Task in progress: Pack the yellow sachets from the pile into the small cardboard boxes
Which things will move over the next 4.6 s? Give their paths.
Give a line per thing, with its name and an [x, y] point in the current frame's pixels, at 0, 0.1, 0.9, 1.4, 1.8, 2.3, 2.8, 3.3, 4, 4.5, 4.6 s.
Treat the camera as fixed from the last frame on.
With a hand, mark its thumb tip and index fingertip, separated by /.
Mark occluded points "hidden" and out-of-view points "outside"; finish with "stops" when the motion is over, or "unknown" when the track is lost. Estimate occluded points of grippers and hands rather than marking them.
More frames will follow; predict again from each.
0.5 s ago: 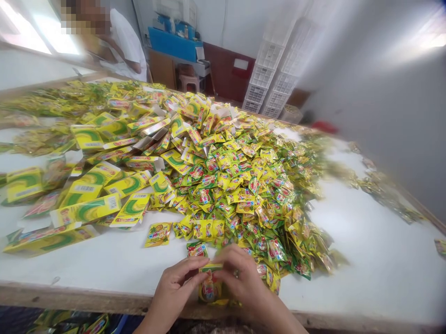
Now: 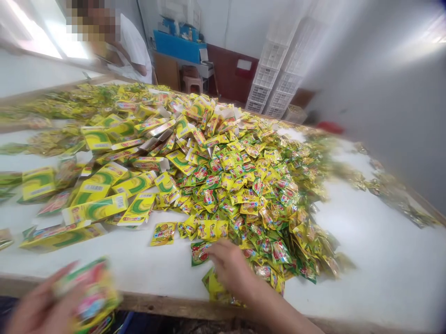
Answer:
small yellow-green cardboard box: [138, 208] [138, 208] [138, 208] [138, 208] [138, 207] [199, 264] [216, 276] [217, 283] [216, 284] [215, 284] [213, 281]
bunch of yellow-green sachets: [201, 252] [199, 251] [215, 283] [211, 296] [217, 280] [215, 285] [220, 256] [217, 262] hidden hidden hidden
right hand: [214, 254]/[207, 252] [202, 257]/[203, 250] [224, 290]/[219, 274] [212, 287]/[200, 279] [222, 284]/[221, 282] [227, 289]/[218, 280] [226, 256]/[219, 254] [225, 265]/[219, 259] [228, 267]/[228, 262] [220, 272]/[218, 265] [218, 264]/[213, 259]

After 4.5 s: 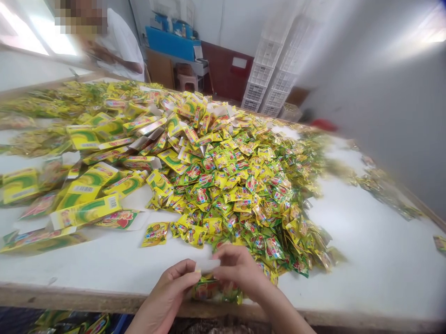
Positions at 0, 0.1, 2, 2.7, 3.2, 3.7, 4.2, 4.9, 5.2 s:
small yellow-green cardboard box: [118, 220] [118, 220] [118, 220] [118, 220] [123, 221] [168, 250] [171, 254] [189, 257] [206, 262]
bunch of yellow-green sachets: hidden hidden [196, 237] [184, 254] [196, 273] [207, 266] [208, 271] [216, 252] [210, 249]
left hand: [201, 271]/[204, 270] [199, 266]/[202, 260] unknown
right hand: [211, 271]/[209, 264] [209, 263]/[203, 259] [198, 236]/[204, 230] [185, 261]/[185, 263] [200, 272]/[189, 265] [209, 263]/[211, 255] [210, 278]/[209, 261] [213, 257]/[214, 252] [215, 251]/[211, 250]

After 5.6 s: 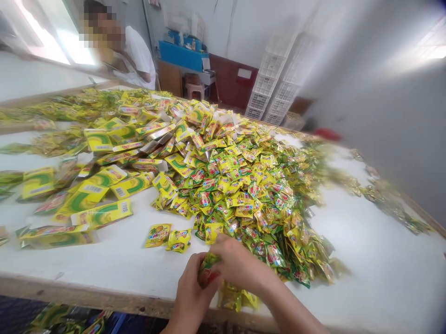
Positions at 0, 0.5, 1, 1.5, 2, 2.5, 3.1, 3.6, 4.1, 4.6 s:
small yellow-green cardboard box: [207, 276] [206, 283] [211, 287] [204, 279] [209, 285] hidden hidden hidden hidden hidden
small yellow-green cardboard box: [56, 237] [56, 237] [56, 237] [56, 237] [56, 237] [56, 237] [42, 239] [192, 265] [194, 268] [207, 270]
bunch of yellow-green sachets: hidden hidden hidden hidden hidden [237, 254] [215, 239] [208, 236] [207, 259] [215, 250]
left hand: [219, 272]/[213, 260] [211, 271]/[213, 259] [209, 269]/[211, 270] [202, 266]/[203, 255] [204, 286]/[214, 274] unknown
right hand: [219, 264]/[215, 263] [210, 267]/[209, 268] [218, 269]/[216, 266] [211, 262]/[208, 260] [235, 276]/[225, 264] [246, 245]/[255, 241] [213, 236]/[221, 236] [208, 245]/[214, 244] [210, 261]/[205, 251] [222, 248]/[215, 248]

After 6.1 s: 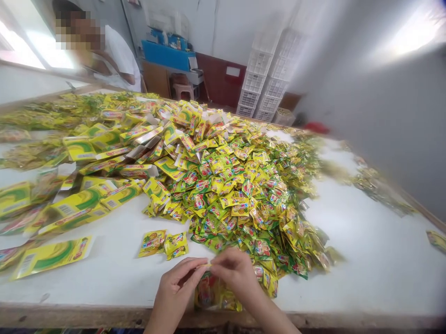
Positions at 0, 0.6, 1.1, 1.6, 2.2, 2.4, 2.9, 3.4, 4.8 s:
small yellow-green cardboard box: [54, 256] [54, 256] [54, 256] [54, 256] [54, 256] [54, 256] [54, 256] [74, 256] [206, 285]
bunch of yellow-green sachets: hidden hidden [268, 248] [254, 252] [198, 252] [192, 255] [187, 276] [193, 301] [208, 262]
left hand: [203, 270]/[207, 261] [209, 288]/[215, 269] unknown
right hand: [209, 268]/[211, 265] [224, 287]/[216, 278] [266, 244]/[266, 237] [255, 247]/[258, 242] [199, 251]/[204, 242] [191, 254]/[192, 245] [183, 279]/[181, 275] [186, 299]/[186, 301] [212, 268]/[209, 266]

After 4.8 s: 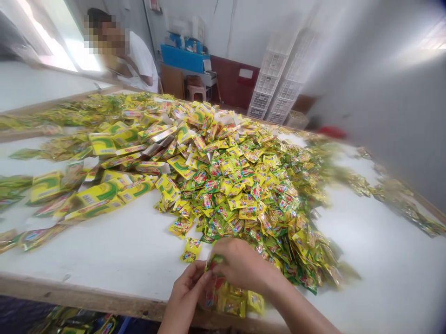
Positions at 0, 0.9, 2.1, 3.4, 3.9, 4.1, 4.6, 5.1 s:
small yellow-green cardboard box: [94, 210] [94, 210] [94, 210] [94, 210] [94, 210] [67, 224] [135, 236] [193, 256]
bunch of yellow-green sachets: hidden hidden hidden [230, 207] [185, 250] [187, 253] [194, 295] [217, 241]
right hand: [218, 269]/[215, 266] [225, 262]/[217, 261] [218, 268]/[213, 269] [229, 209]/[224, 200] [188, 252]/[186, 241] [186, 253]/[184, 248] [196, 290]/[190, 288] [211, 246]/[213, 239]

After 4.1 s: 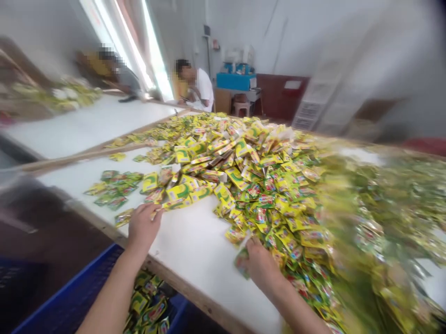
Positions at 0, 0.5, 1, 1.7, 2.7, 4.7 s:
small yellow-green cardboard box: [160, 208] [200, 229] [245, 264] [255, 272] [274, 307] hidden
bunch of yellow-green sachets: [243, 259] [252, 305] [273, 256] [276, 253] hidden hidden
left hand: [159, 208]/[159, 206] [190, 226]/[199, 225] [234, 252]/[227, 260] [257, 271]/[256, 268] [276, 289]/[280, 278] [252, 268]/[251, 263]
right hand: [241, 258]/[240, 253] [253, 300]/[247, 295] [268, 259]/[269, 253] [277, 257]/[274, 248] [281, 296]/[279, 292] [320, 245]/[318, 244]

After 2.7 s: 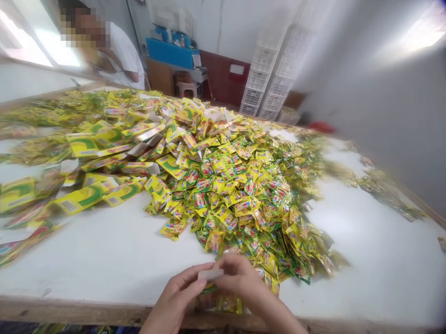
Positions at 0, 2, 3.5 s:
bunch of yellow-green sachets: hidden [248, 219] [222, 271]
left hand: [207, 275]/[214, 261] [186, 263]/[187, 258] [133, 188]/[130, 189]
right hand: [214, 278]/[214, 274] [248, 219]/[247, 218] [223, 274]/[221, 263]

